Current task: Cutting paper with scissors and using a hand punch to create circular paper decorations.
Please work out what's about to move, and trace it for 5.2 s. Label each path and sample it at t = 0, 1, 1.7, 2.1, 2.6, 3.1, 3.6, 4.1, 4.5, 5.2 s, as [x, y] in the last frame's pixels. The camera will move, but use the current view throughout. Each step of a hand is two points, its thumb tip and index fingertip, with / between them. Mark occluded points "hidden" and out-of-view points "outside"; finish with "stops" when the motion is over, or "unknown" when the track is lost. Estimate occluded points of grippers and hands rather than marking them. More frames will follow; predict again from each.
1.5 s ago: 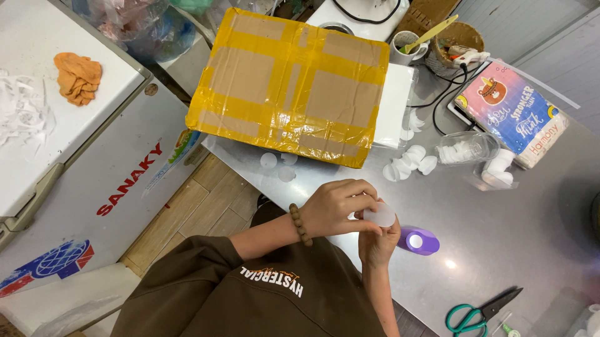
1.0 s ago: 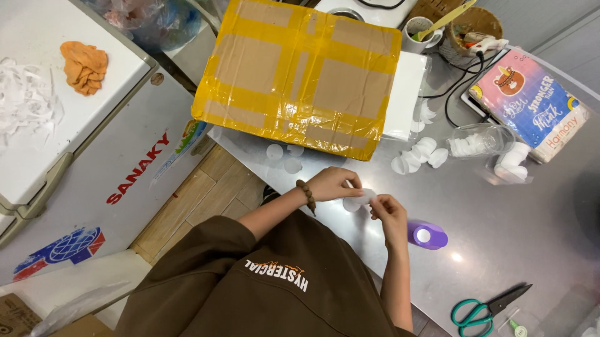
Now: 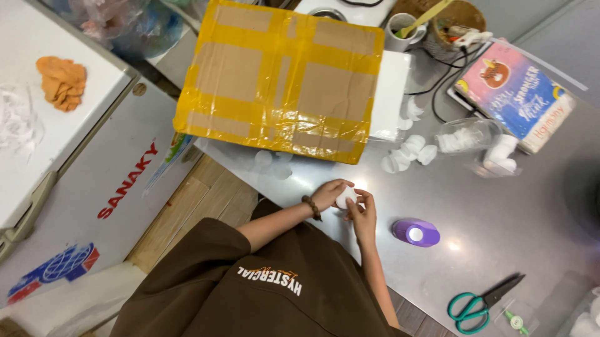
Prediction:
small stack of white paper circles: [346, 198] [514, 149] hidden hidden hidden hidden hidden hidden hidden hidden
cardboard sheet with yellow tape: [281, 80] [281, 80] [281, 80] [281, 80] [281, 80] [294, 77] [301, 65] [308, 66] [318, 59] [312, 63]
plastic-wrapped pack of white paper: [390, 95] [390, 95] [390, 95] [390, 95] [390, 95] [390, 95] [402, 101] [409, 116] [410, 125] [404, 125]
left hand: [345, 187]/[353, 186] [369, 189]/[374, 178] [372, 197]/[378, 186] [326, 198]/[331, 185] [260, 205]/[264, 196] [302, 139]/[292, 104] [351, 112]/[343, 95] [393, 137]/[405, 116] [392, 158]/[393, 128] [390, 147]/[392, 128]
right hand: [346, 200]/[354, 192] [526, 156]/[523, 148] [507, 164]/[516, 158] unknown

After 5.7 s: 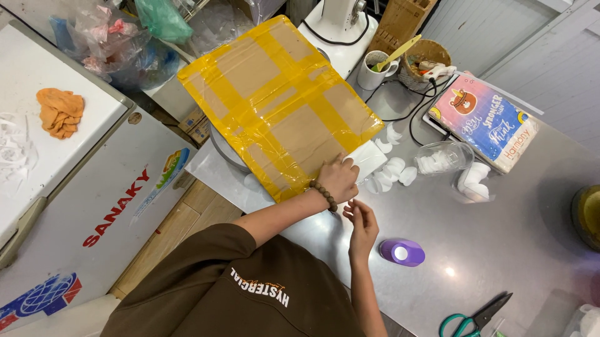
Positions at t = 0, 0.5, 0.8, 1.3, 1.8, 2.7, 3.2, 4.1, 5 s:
white paper sheets: hidden [346, 186] [368, 197] [454, 250] [410, 216] [299, 176] [288, 168] [277, 156] [273, 155]
left hand: [351, 184]/[349, 174] [349, 184]/[348, 176] [337, 181]/[348, 167] [361, 190]/[356, 172] [340, 177]/[343, 172] [260, 164]/[270, 149] [264, 179]/[267, 154] [265, 179]/[266, 140] [242, 137]/[243, 140]
right hand: [357, 209]/[354, 201] [352, 183]/[347, 191] [385, 210]/[384, 222] [494, 312]/[492, 304] [450, 268]/[446, 261] [330, 204]/[347, 195] [298, 174]/[298, 174] [267, 157]/[272, 163] [278, 159]/[278, 168]

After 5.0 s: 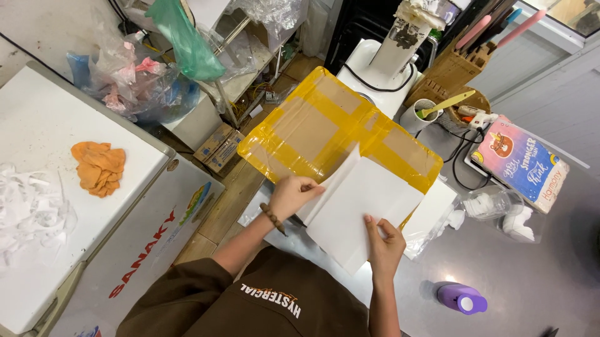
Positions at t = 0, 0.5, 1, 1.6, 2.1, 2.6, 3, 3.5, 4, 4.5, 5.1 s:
white paper sheets: [358, 210] [360, 209] [353, 203] [348, 194] [361, 211] [470, 321] [491, 323] [477, 311] [453, 296] [484, 315] [466, 298]
left hand: [321, 189]/[318, 189] [318, 188]/[308, 184] [313, 180]/[304, 178] [281, 172]/[292, 168] [337, 216]/[341, 206] [429, 301]/[430, 295] [458, 306]/[460, 294] [445, 296]/[440, 286] [420, 286]/[416, 272] [461, 310]/[461, 297] [432, 292]/[428, 282]
right hand: [368, 216]/[365, 223] [373, 220]/[372, 235] [376, 224]/[375, 234] [374, 223]/[372, 215] [415, 252]/[461, 213] [468, 327]/[463, 312] [496, 327]/[487, 312] [473, 313]/[469, 302] [455, 313]/[453, 304] [494, 325]/[489, 318] [474, 314]/[468, 303]

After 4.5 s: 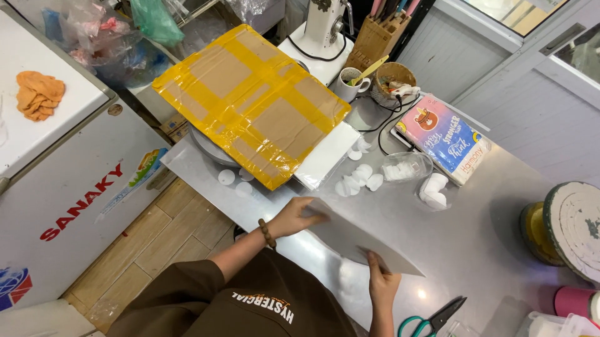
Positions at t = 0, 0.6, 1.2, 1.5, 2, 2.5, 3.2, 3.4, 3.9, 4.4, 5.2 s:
white paper sheets: [356, 238] [348, 228] [413, 248] [419, 297] [380, 280] [371, 284] [365, 279] [365, 276] [368, 267] stops
purple circle hand punch: hidden hidden [355, 228] [369, 241] [372, 232] [372, 229] [368, 223] [368, 221] [361, 230] stops
left hand: [326, 222]/[329, 212] [314, 217]/[314, 210] [364, 216]/[366, 211] [384, 241]/[379, 229] [394, 225]/[388, 207] [395, 212]/[386, 211] [384, 198]/[378, 202] [387, 196]/[388, 190] [384, 195]/[380, 180] [390, 197]/[380, 179] [379, 195]/[379, 184]
right hand: [371, 254]/[371, 251] [355, 245]/[354, 238] [426, 272]/[427, 273] [433, 311]/[437, 312] [396, 287]/[399, 288] [384, 289]/[386, 290] [378, 286]/[379, 287] [377, 280]/[378, 282] [382, 274]/[384, 277] [380, 274]/[378, 276] [379, 277]/[379, 279]

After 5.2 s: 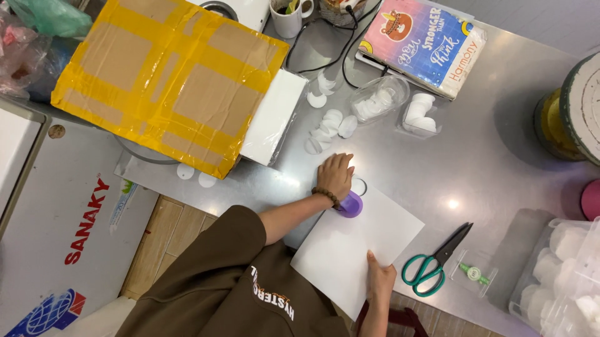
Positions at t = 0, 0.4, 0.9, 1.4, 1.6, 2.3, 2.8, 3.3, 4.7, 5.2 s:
white paper sheets: [357, 246] [356, 248] [360, 243] [358, 245] [359, 246] [364, 241] [368, 240] [366, 241] [376, 228] [375, 228]
purple circle hand punch: [349, 203] [349, 206] [337, 224] [339, 222] [340, 221] [336, 228] [336, 235] stops
left hand: [353, 169]/[351, 156] [352, 172]/[348, 156] [345, 191]/[339, 173] [345, 188]/[340, 172] [344, 187]/[341, 174] [340, 197]/[338, 178] [340, 201]/[337, 183] [340, 201]/[336, 184] [338, 206]/[335, 188] [336, 206]/[335, 189]
right hand: [370, 252]/[372, 251] [370, 254]/[372, 253] [373, 252]/[376, 249] [371, 255]/[370, 255] [371, 254]/[371, 254] [377, 249]/[381, 246] [379, 250]/[385, 249] [377, 251]/[382, 249] [388, 240]/[392, 239] [388, 239]/[392, 239]

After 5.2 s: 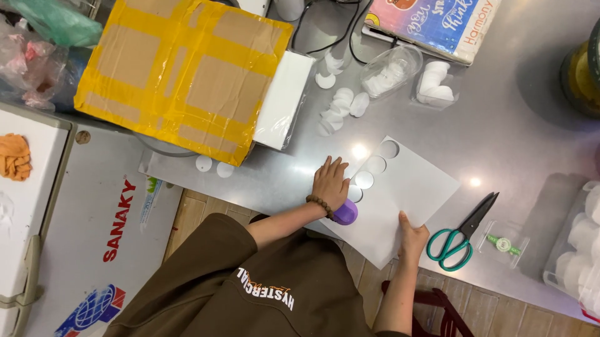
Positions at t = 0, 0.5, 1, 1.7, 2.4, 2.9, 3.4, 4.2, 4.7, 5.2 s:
white paper sheets: [388, 202] [386, 203] [387, 202] [414, 200] [410, 187] [407, 191] [406, 192] [413, 194] [408, 195] [412, 191]
purple circle hand punch: [344, 212] [343, 211] [342, 211] [349, 190] [350, 181] [350, 185] [349, 188] [324, 198] [331, 206] [330, 207]
left hand: [347, 180]/[345, 163] [345, 180]/[345, 164] [342, 179]/[343, 165] [335, 166]/[338, 164] [361, 192]/[345, 167] [363, 190]/[343, 181] [348, 181]/[343, 179] [333, 195]/[323, 177] [337, 196]/[331, 181] [337, 197]/[335, 178]
right hand: [401, 212]/[406, 213] [399, 213]/[402, 214] [400, 213]/[403, 212] [420, 215]/[425, 213] [412, 204]/[417, 201] [409, 207]/[413, 204] [409, 208]/[412, 207] stops

